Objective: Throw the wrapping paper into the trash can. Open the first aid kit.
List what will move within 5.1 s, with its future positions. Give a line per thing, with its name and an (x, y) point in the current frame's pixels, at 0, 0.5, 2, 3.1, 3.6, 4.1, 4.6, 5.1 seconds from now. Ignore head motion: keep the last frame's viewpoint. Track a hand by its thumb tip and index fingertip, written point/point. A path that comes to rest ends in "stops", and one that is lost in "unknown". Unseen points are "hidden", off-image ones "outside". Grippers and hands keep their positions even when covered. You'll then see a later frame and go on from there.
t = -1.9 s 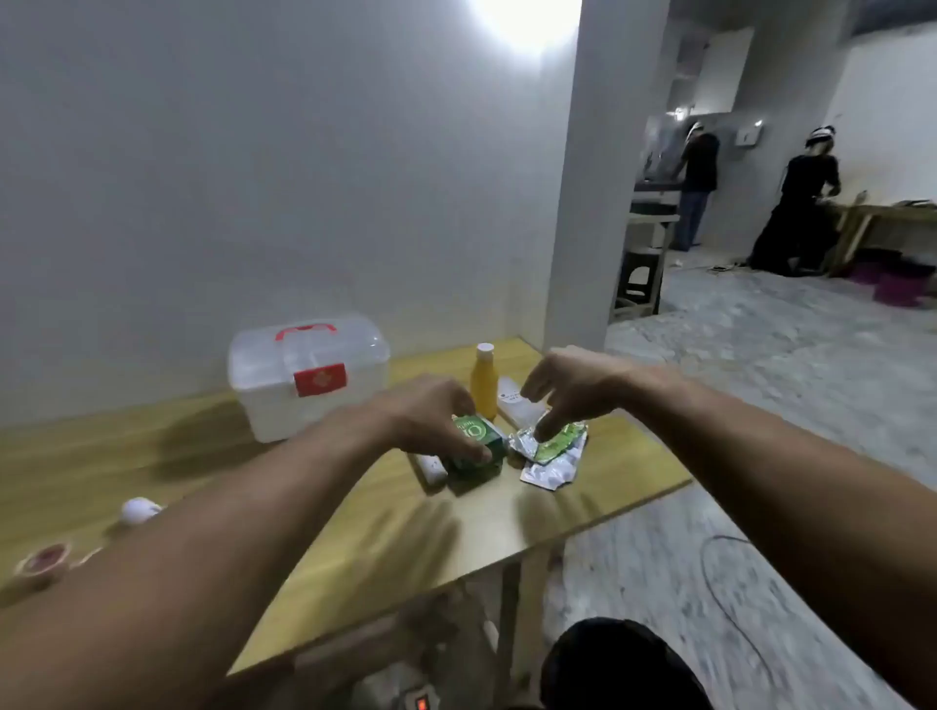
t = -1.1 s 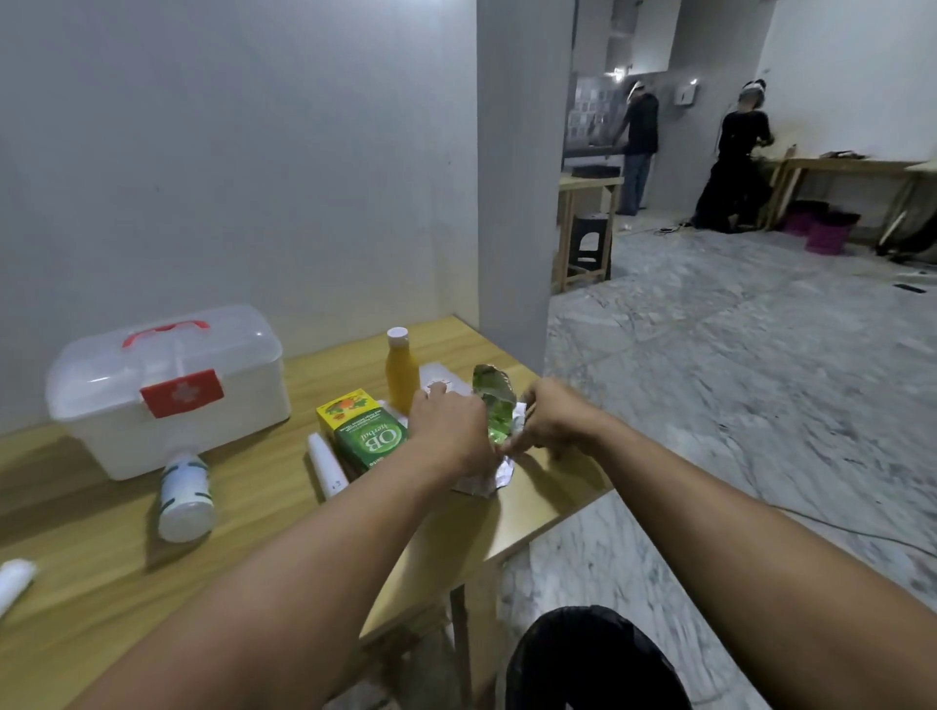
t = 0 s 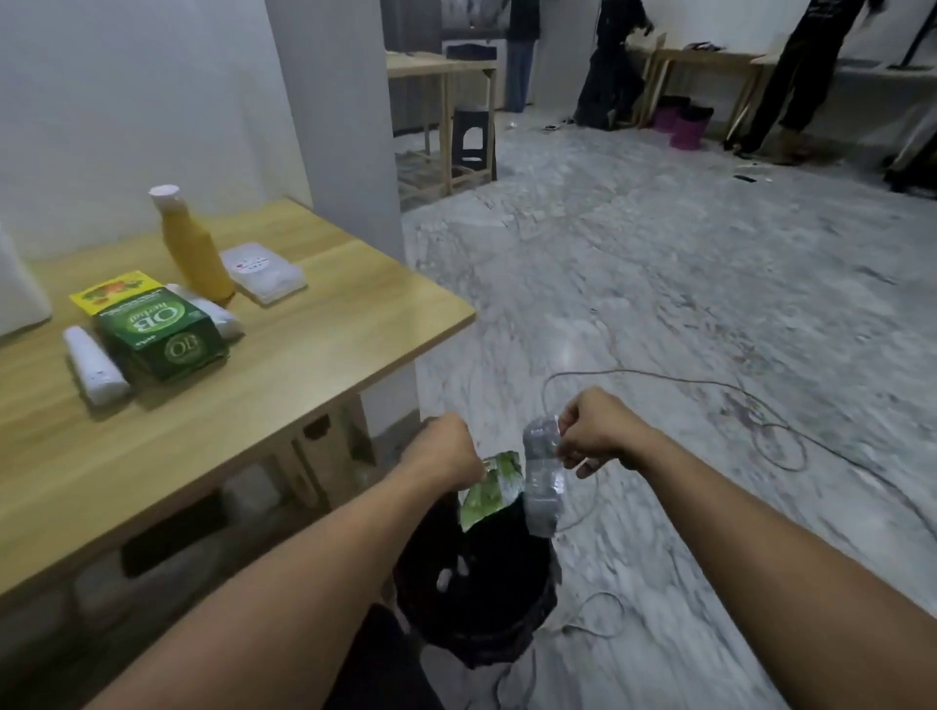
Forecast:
green foil wrapper: (492, 489) (468, 545) hidden hidden hidden hidden hidden hidden
silver foil wrapper: (543, 476) (495, 538) hidden hidden hidden hidden hidden hidden
translucent first aid kit with red latch: (18, 293) (18, 293) (18, 293) outside outside outside outside outside
left hand: (473, 470)/(467, 460) (467, 481)/(445, 476) outside outside outside outside outside outside
right hand: (566, 456)/(566, 446) (527, 506)/(522, 496) outside outside outside outside outside outside

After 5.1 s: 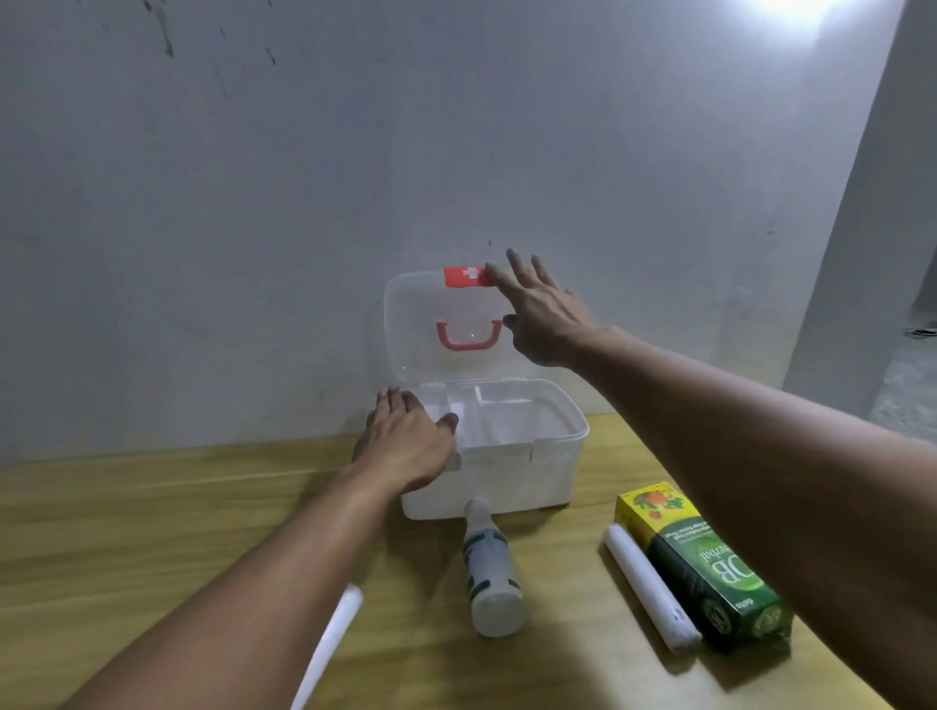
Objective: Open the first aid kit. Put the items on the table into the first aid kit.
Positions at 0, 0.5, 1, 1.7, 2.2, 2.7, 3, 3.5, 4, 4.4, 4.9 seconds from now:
green and yellow medicine box: (704, 565) (704, 565) (704, 552) (539, 411) (501, 431) (508, 435) (508, 435) (508, 435) (508, 435) (508, 435) hidden
flat white packet: (793, 520) (793, 520) (793, 520) (793, 520) (793, 520) (793, 520) (793, 520) (804, 528) (703, 359) (525, 407) (503, 428)
left hand: (450, 410)/(403, 382) (471, 410)/(421, 383) (471, 421)/(421, 384) (456, 422)/(420, 380) (461, 422)/(422, 380) (500, 396)/(456, 374) (498, 407)/(474, 375) (498, 407)/(481, 381) (490, 405)/(473, 378) (485, 406)/(467, 395) (479, 407)/(471, 384)
right hand: (510, 317)/(488, 264) (648, 455)/(642, 431) (705, 578)/(710, 520) (539, 406)/(535, 387) (506, 441)/(501, 421) (698, 452)/(690, 414) (739, 447)/(711, 423) (759, 532)/(783, 505) (722, 393)/(714, 348) (555, 420)/(535, 374) (520, 426)/(513, 394)

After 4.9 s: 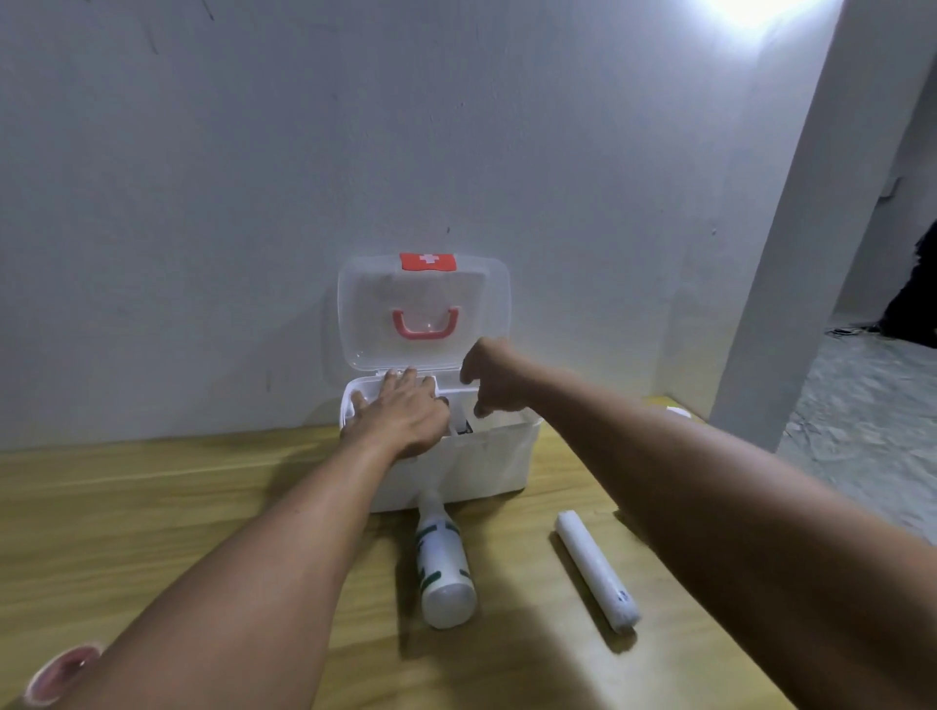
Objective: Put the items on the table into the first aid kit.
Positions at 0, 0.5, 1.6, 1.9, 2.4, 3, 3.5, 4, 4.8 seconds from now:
yellow bottle with white cap: (678, 472) (672, 468) (463, 413) stops
white bottle with green label: (442, 565) (442, 565) (442, 565) (444, 569) (523, 495) (501, 407) stops
white gauze roll: (597, 571) (597, 571) (597, 571) (597, 571) (597, 571) (597, 571) (597, 571) (592, 582) (498, 417)
white gauze roll: (668, 535) (668, 535) (668, 535) (668, 535) (668, 535) (668, 535) (668, 535) (619, 575) (516, 416)
left hand: (435, 396)/(428, 373) (436, 395)/(427, 375) (411, 406)/(422, 381) (415, 399)/(423, 380) (415, 399)/(422, 380) (418, 400)/(423, 385) (422, 401)/(421, 384) (428, 410)/(423, 384) (422, 404)/(425, 389)
right hand: (476, 416)/(470, 384) (672, 448)/(661, 424) (481, 393)/(477, 368) (429, 527)/(461, 520) (503, 482)/(517, 482) (487, 415)/(499, 381) (583, 440)/(586, 430) (559, 555)/(555, 528) (488, 399)/(487, 402)

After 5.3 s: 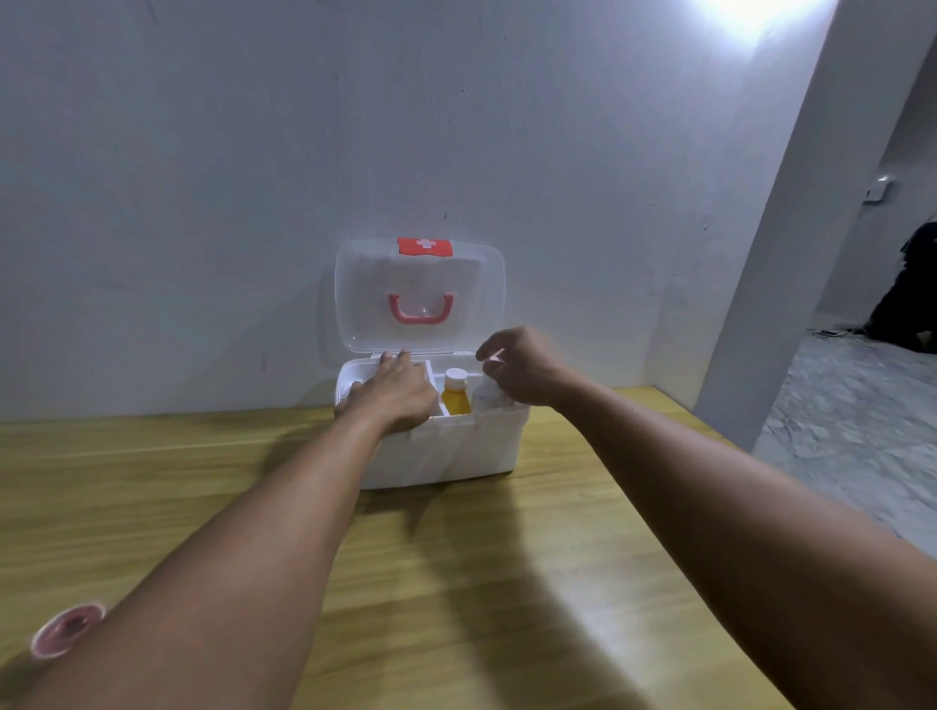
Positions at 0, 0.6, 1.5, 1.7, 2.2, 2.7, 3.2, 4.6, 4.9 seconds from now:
white gauze roll: hidden (268, 609) (245, 601) (275, 553) (375, 361) (417, 389) stops
red and white tape roll: (69, 629) hidden hidden hidden hidden hidden hidden (357, 382) (385, 387)
left hand: (415, 384)/(420, 367) (381, 342)/(392, 325) (266, 625)/(242, 581) (271, 578)/(260, 571) (376, 376)/(372, 373) (411, 336)/(394, 350) (335, 384)/(342, 375) (375, 408)/(365, 385) (407, 401)/(388, 379)
right hand: (486, 363)/(474, 358) (445, 354)/(449, 343) (443, 412)/(467, 361) (447, 413)/(466, 362) (449, 415)/(465, 365) (454, 415)/(464, 364) (453, 416)/(466, 363) (451, 428)/(468, 368) (452, 426)/(469, 365)

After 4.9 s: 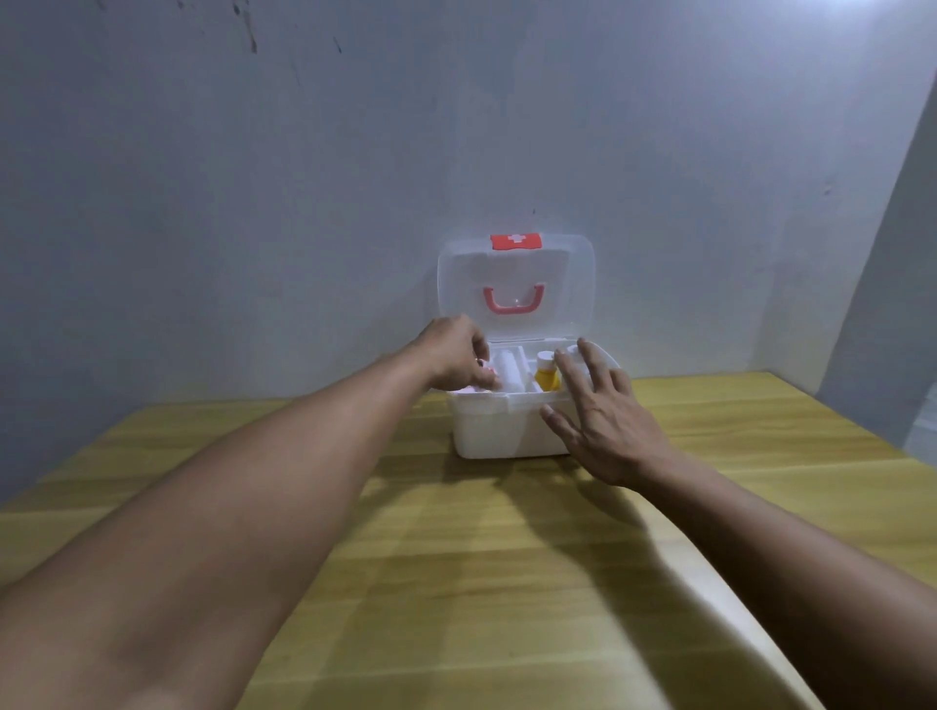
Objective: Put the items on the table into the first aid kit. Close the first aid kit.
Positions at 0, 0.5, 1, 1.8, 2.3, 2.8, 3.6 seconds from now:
translucent first aid kit with red latch: (523, 366) (523, 366) (523, 366) (530, 376) (530, 387) stops
red and white tape roll: (483, 369) (501, 387) hidden hidden (489, 387) stops
left hand: (502, 381)/(485, 363) (489, 385)/(489, 405) (498, 377)/(499, 389) (509, 373)/(496, 353) (470, 342)/(448, 308) (524, 397)/(495, 344) (522, 407)/(496, 346)
right hand: (544, 403)/(559, 348) (547, 399)/(558, 347) (566, 377)/(573, 340) (523, 254)/(521, 227) (533, 326)/(535, 322) (553, 405)/(555, 335) (554, 406)/(556, 330)

